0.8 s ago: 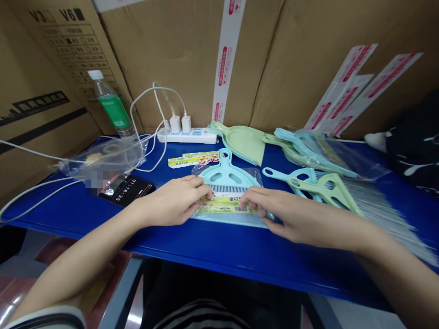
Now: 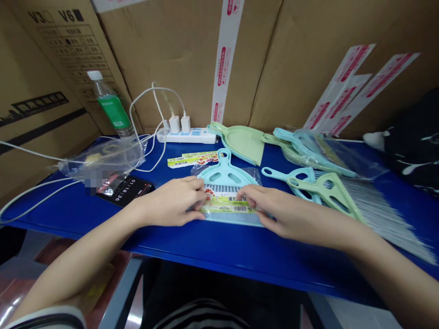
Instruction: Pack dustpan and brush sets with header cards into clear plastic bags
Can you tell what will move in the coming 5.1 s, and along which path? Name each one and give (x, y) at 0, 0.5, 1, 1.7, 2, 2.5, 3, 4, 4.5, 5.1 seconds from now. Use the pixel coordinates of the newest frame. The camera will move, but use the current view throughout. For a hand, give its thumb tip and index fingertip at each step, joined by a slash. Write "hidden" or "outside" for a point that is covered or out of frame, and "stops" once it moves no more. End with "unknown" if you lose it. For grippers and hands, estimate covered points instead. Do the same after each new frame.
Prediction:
left hand: (202, 217)/(196, 212) (203, 210)/(199, 213) (202, 205)/(203, 209) (196, 200)/(206, 201) (192, 196)/(204, 199) (193, 195)/(210, 203) (197, 198)/(222, 203) (185, 189)/(206, 200) (179, 185)/(194, 199) (193, 193)/(191, 192)
right hand: (259, 208)/(246, 212) (259, 209)/(243, 212) (259, 210)/(244, 210) (266, 208)/(238, 203) (265, 208)/(244, 202) (265, 203)/(260, 205) (253, 196)/(239, 201) (269, 199)/(242, 206) (279, 196)/(260, 206) (261, 197)/(265, 201)

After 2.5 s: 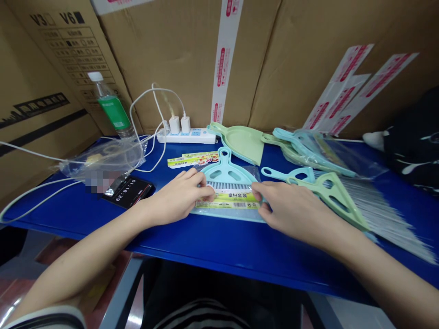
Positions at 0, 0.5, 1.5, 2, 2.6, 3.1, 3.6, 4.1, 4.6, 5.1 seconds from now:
left hand: (193, 195)/(210, 203) (197, 198)/(221, 203) (185, 189)/(206, 200) (179, 185)/(194, 199) (193, 193)/(191, 192) (189, 193)/(190, 190) (205, 206)/(221, 206) (197, 201)/(220, 204) (198, 200)/(208, 207) (197, 197)/(200, 206)
right hand: (265, 203)/(260, 205) (253, 196)/(239, 201) (269, 199)/(241, 206) (279, 195)/(260, 206) (261, 196)/(264, 201) (263, 197)/(260, 195) (245, 203)/(225, 206) (247, 202)/(225, 208) (248, 203)/(229, 208) (247, 204)/(234, 210)

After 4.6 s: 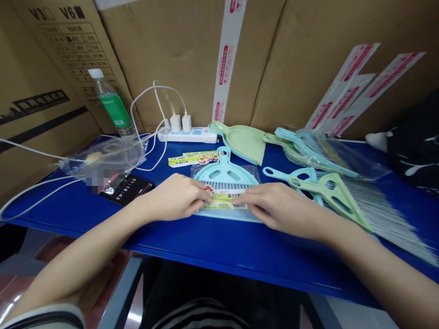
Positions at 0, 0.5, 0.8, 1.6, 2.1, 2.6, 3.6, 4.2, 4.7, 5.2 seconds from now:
left hand: (199, 199)/(209, 207) (198, 196)/(200, 206) (198, 196)/(199, 206) (198, 197)/(198, 204) (204, 203)/(224, 202) (204, 203)/(221, 203) (201, 202)/(213, 206) stops
right hand: (249, 203)/(230, 208) (248, 204)/(236, 210) (248, 203)/(225, 203) (248, 204)/(220, 202) (248, 205)/(220, 202) (248, 205)/(221, 203) (248, 204)/(228, 206) (249, 204)/(227, 206) (246, 204)/(222, 203) (246, 204)/(228, 204)

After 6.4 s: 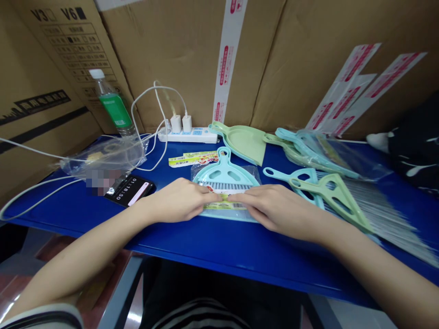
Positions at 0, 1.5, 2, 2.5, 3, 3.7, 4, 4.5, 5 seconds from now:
bagged blue dustpan and brush set: (225, 186) (225, 186) (226, 186) (225, 186) (225, 186) (225, 185) (225, 184) (229, 192) (231, 213)
left hand: (201, 203)/(222, 201) (202, 203)/(204, 207) (202, 204)/(205, 206) (202, 203)/(205, 206) (203, 203)/(206, 206) (203, 203)/(205, 207) (206, 206)/(207, 209) (194, 180)/(199, 180) (189, 182)/(199, 176)
right hand: (248, 204)/(224, 202) (251, 200)/(241, 206) (250, 193)/(255, 190) (258, 195)/(254, 190) (262, 199)/(253, 192) (263, 193)/(253, 190) (264, 188)/(255, 186) (270, 181)/(255, 179) (261, 177)/(249, 176)

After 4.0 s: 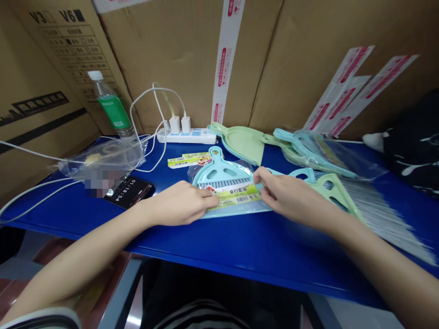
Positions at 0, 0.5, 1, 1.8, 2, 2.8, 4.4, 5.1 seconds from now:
bagged blue dustpan and brush set: (224, 185) (228, 192) (230, 213) (233, 216) (236, 221) (238, 195) hidden hidden
left hand: (206, 207)/(206, 210) (194, 181)/(198, 181) (188, 183)/(198, 177) (188, 197)/(190, 193) (190, 200)/(190, 196) (191, 191)/(187, 185) (186, 173)/(181, 168) (186, 177)/(180, 176)
right hand: (263, 188)/(254, 186) (268, 181)/(254, 180) (260, 177)/(248, 177) (256, 177)/(249, 182) (256, 177)/(252, 187) (255, 173)/(252, 153) unknown

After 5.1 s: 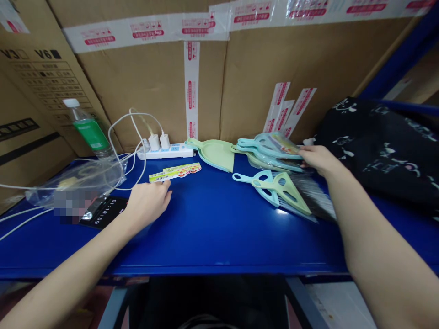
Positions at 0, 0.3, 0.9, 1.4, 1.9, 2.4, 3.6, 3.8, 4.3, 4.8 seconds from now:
green hand brush: (293, 192) (293, 192) (293, 192) (293, 192) (292, 192) (290, 190) (283, 186) (281, 186) (275, 185) (261, 184)
blue hand brush: (272, 189) (272, 189) (272, 189) (272, 189) (272, 189) (272, 189) (272, 189) (272, 189) (265, 192) (272, 203)

